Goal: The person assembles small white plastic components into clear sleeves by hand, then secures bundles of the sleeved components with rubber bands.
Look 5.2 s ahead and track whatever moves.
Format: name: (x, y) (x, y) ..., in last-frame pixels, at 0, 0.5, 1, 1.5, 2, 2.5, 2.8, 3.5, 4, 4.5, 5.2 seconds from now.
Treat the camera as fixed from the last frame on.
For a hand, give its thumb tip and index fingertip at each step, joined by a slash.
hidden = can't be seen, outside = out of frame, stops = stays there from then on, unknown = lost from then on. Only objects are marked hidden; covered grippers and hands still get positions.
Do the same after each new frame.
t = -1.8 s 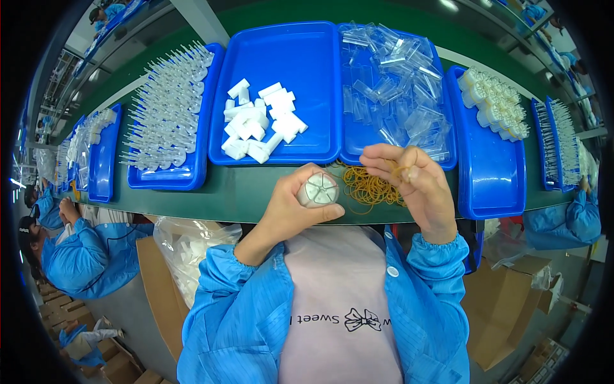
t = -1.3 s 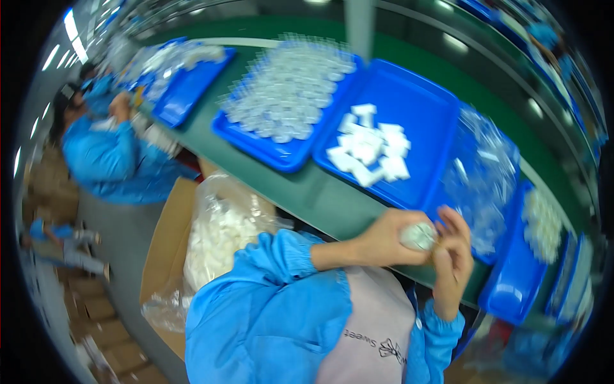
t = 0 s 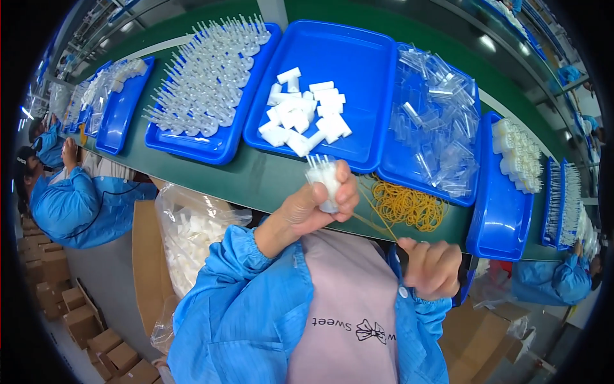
round bundle of sleeved white parts: (324, 184) (359, 199) (375, 204) (375, 210) (376, 212) (514, 186) (509, 162) (500, 156) (500, 156) (500, 156) hidden
yellow rubber band: (376, 221) (355, 198) (362, 200) (361, 198) (362, 210) (505, 182) (501, 160) (493, 156) (493, 156) hidden hidden
round plastic base with prongs: hidden hidden hidden hidden hidden hidden hidden hidden hidden (194, 120) (258, 164)
left hand: (313, 189)/(339, 180) (361, 180)/(366, 147) (374, 218)/(378, 166) (374, 228)/(378, 166) (373, 226)/(367, 160) (318, 180)/(327, 174) (311, 171)/(316, 171) (250, 156)/(255, 157) (198, 149)/(198, 147) (193, 128)/(188, 120) (257, 181)/(245, 168)
right hand: (412, 292)/(415, 290) (358, 229)/(371, 174) (371, 223)/(386, 185) (370, 229)/(379, 196) (361, 238)/(384, 200) (512, 194)/(527, 180) (506, 166)/(518, 155) (516, 196)/(518, 190) (519, 196)/(521, 190) (416, 119)/(415, 104) (353, 127)/(352, 117)

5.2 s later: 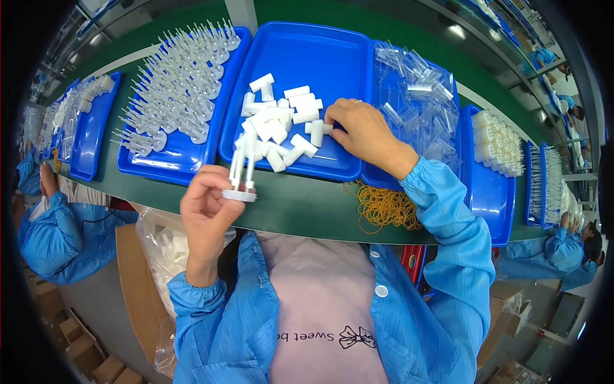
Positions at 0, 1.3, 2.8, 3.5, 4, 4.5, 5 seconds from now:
round plastic base with prongs: (241, 182) (297, 203) (307, 189) (297, 197) (275, 187) (278, 188) (280, 189)
white plastic wedge piece: (320, 128) (338, 183) (321, 177) (319, 198) (286, 177) (289, 179) (292, 179)
white plastic wedge piece: (306, 116) (306, 116) (335, 124) (312, 187) (279, 168) (286, 174) (289, 175)
white plastic wedge piece: (304, 145) (304, 145) (304, 145) (304, 145) (304, 145) (305, 137) (314, 127)
left hand: (242, 201)/(228, 187) (289, 209)/(296, 198) (297, 199)/(299, 185) (297, 206)/(300, 190) (269, 200)/(262, 184) (270, 197)/(268, 181) (269, 199)/(271, 185)
right hand: (334, 131)/(333, 121) (357, 185)/(346, 174) (349, 113)/(329, 100) (327, 178)/(323, 179) (317, 156)/(316, 136) (325, 141)/(318, 117) (332, 131)/(326, 126)

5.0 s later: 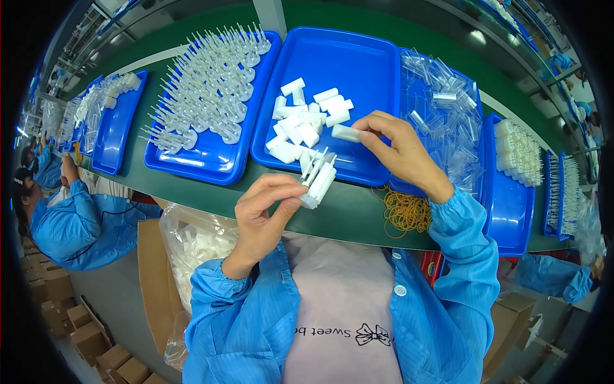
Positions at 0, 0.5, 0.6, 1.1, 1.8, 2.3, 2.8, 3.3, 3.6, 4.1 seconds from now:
round plastic base with prongs: (311, 192) (324, 203) (326, 207) (335, 202) (301, 201) (308, 209) (320, 208) (322, 210) (327, 212) (314, 215)
white plastic wedge piece: (324, 182) (337, 198) (339, 202) hidden hidden hidden hidden hidden hidden hidden
white plastic wedge piece: (319, 179) (332, 193) (334, 197) hidden hidden hidden hidden hidden hidden hidden
white plastic wedge piece: (346, 133) (354, 167) (357, 171) (347, 186) (310, 185) (317, 192) (333, 194) (334, 196) hidden hidden
white plastic wedge piece: hidden (324, 161) (324, 161) (324, 161) (324, 161) (338, 162) (347, 159) (347, 163) (349, 180) (321, 199)
left hand: (299, 201)/(302, 187) (310, 215)/(322, 206) (309, 220)/(324, 210) (326, 211)/(332, 188) (289, 211)/(296, 196) (294, 216)/(304, 203) (307, 212)/(316, 205) (305, 220)/(316, 208) (308, 229)/(329, 221) (303, 226)/(303, 209)
right hand: (362, 137)/(356, 132) (372, 153)/(362, 152) (371, 161)/(361, 160) (353, 177)/(349, 177) (341, 158)/(339, 150) (333, 174)/(327, 156) (348, 144)/(338, 146) (360, 147)/(342, 144) (358, 163)/(351, 164) (338, 171)/(328, 152)

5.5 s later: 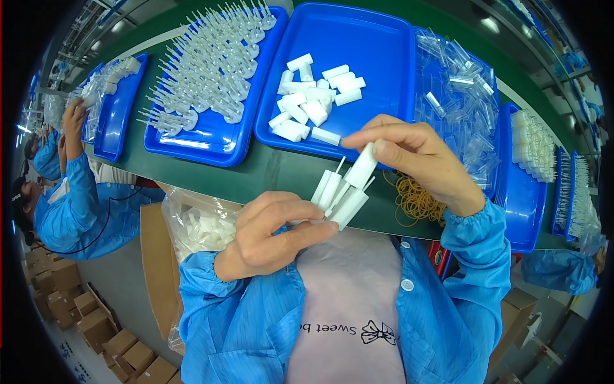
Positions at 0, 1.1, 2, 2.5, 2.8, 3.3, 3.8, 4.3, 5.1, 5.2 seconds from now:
round plastic base with prongs: (331, 211) (338, 212) (328, 190) (346, 200) (341, 201) (345, 203) (349, 204) (351, 199) (360, 200) (357, 197)
white plastic wedge piece: (362, 166) (357, 211) hidden hidden hidden hidden hidden hidden hidden hidden
clear plastic sleeve: hidden hidden hidden (401, 171) (400, 177) (393, 187) (397, 182) (399, 182) (403, 181) (396, 179)
left hand: (313, 232)/(333, 223) (321, 228)/(324, 209) (312, 191)/(311, 152) (339, 208)/(338, 177) (337, 212)/(333, 181) (340, 213)/(341, 184) (343, 213)/(349, 192) (340, 205)/(351, 188) (353, 203)/(367, 186) (349, 200)/(362, 185)
right hand: (373, 142)/(350, 139) (359, 212)/(366, 204) (431, 100)/(427, 83) (386, 191)/(411, 146) (395, 195)/(416, 151) (385, 209)/(403, 166) (388, 208)/(408, 159) (391, 204)/(411, 163) (412, 185)/(415, 158) (408, 186)/(414, 159)

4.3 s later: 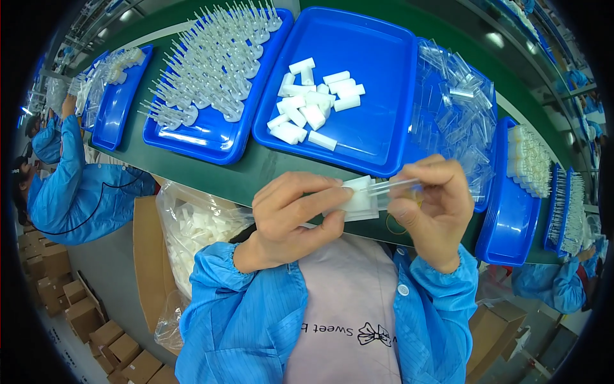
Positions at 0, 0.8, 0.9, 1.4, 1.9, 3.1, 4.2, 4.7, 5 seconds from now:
round plastic base with prongs: (343, 204) (352, 205) (350, 202) (349, 192) (365, 193) (342, 173) (354, 196) (352, 196) (350, 205)
clear plastic sleeve: (391, 189) (396, 188) (389, 187) (382, 194) (388, 204) (357, 185) hidden hidden hidden
clear plastic sleeve: hidden hidden hidden hidden hidden hidden (415, 180) (419, 196) (417, 198)
left hand: (333, 209)/(345, 192) (346, 208)/(360, 191) (342, 205)/(355, 190) (345, 202)/(356, 163) (356, 204)/(356, 176) (335, 189)/(332, 155) (352, 222)/(354, 179) (352, 221)/(360, 184) (349, 225)/(363, 197)
right hand: (383, 210)/(405, 172) (405, 193)/(409, 166) (401, 193)/(408, 167) (411, 186)/(408, 179) (414, 203)/(420, 194) (426, 126)/(429, 107) (430, 188)/(437, 159) (431, 209)/(443, 180) (432, 206)/(443, 174)

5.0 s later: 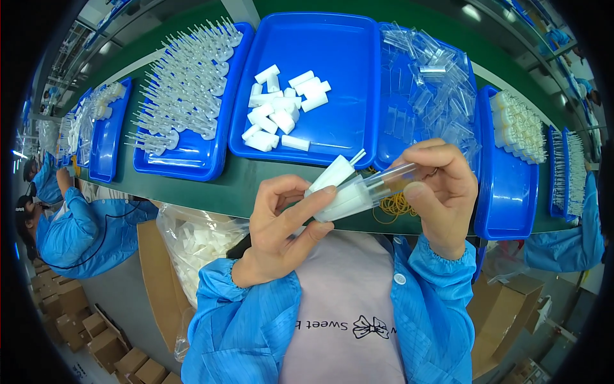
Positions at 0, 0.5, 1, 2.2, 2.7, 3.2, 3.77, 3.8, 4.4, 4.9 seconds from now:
round plastic base with prongs: (322, 202) (322, 200) (325, 194) (326, 178) (322, 175) (327, 172) (325, 173) stops
clear plastic sleeve: (384, 184) (368, 189) (367, 182) (367, 168) (362, 167) (366, 163) (367, 160) (369, 159) (359, 160) (363, 160)
left hand: (327, 221)/(332, 192) (327, 221)/(328, 186) (331, 214)/(333, 180) (326, 196)/(303, 142) (330, 183)/(327, 164) (331, 176)/(329, 161) (331, 174)/(329, 162) (331, 175)/(329, 162) (326, 174)/(326, 161) (330, 181)/(327, 164)
right hand: (403, 190)/(408, 155) (391, 193)/(395, 158) (385, 178)/(386, 150) (390, 171)/(387, 145) (375, 174)/(379, 148) (378, 166)/(382, 143) (377, 166)/(382, 144) (379, 164)/(383, 142) (371, 165)/(378, 144) (370, 169)/(373, 143)

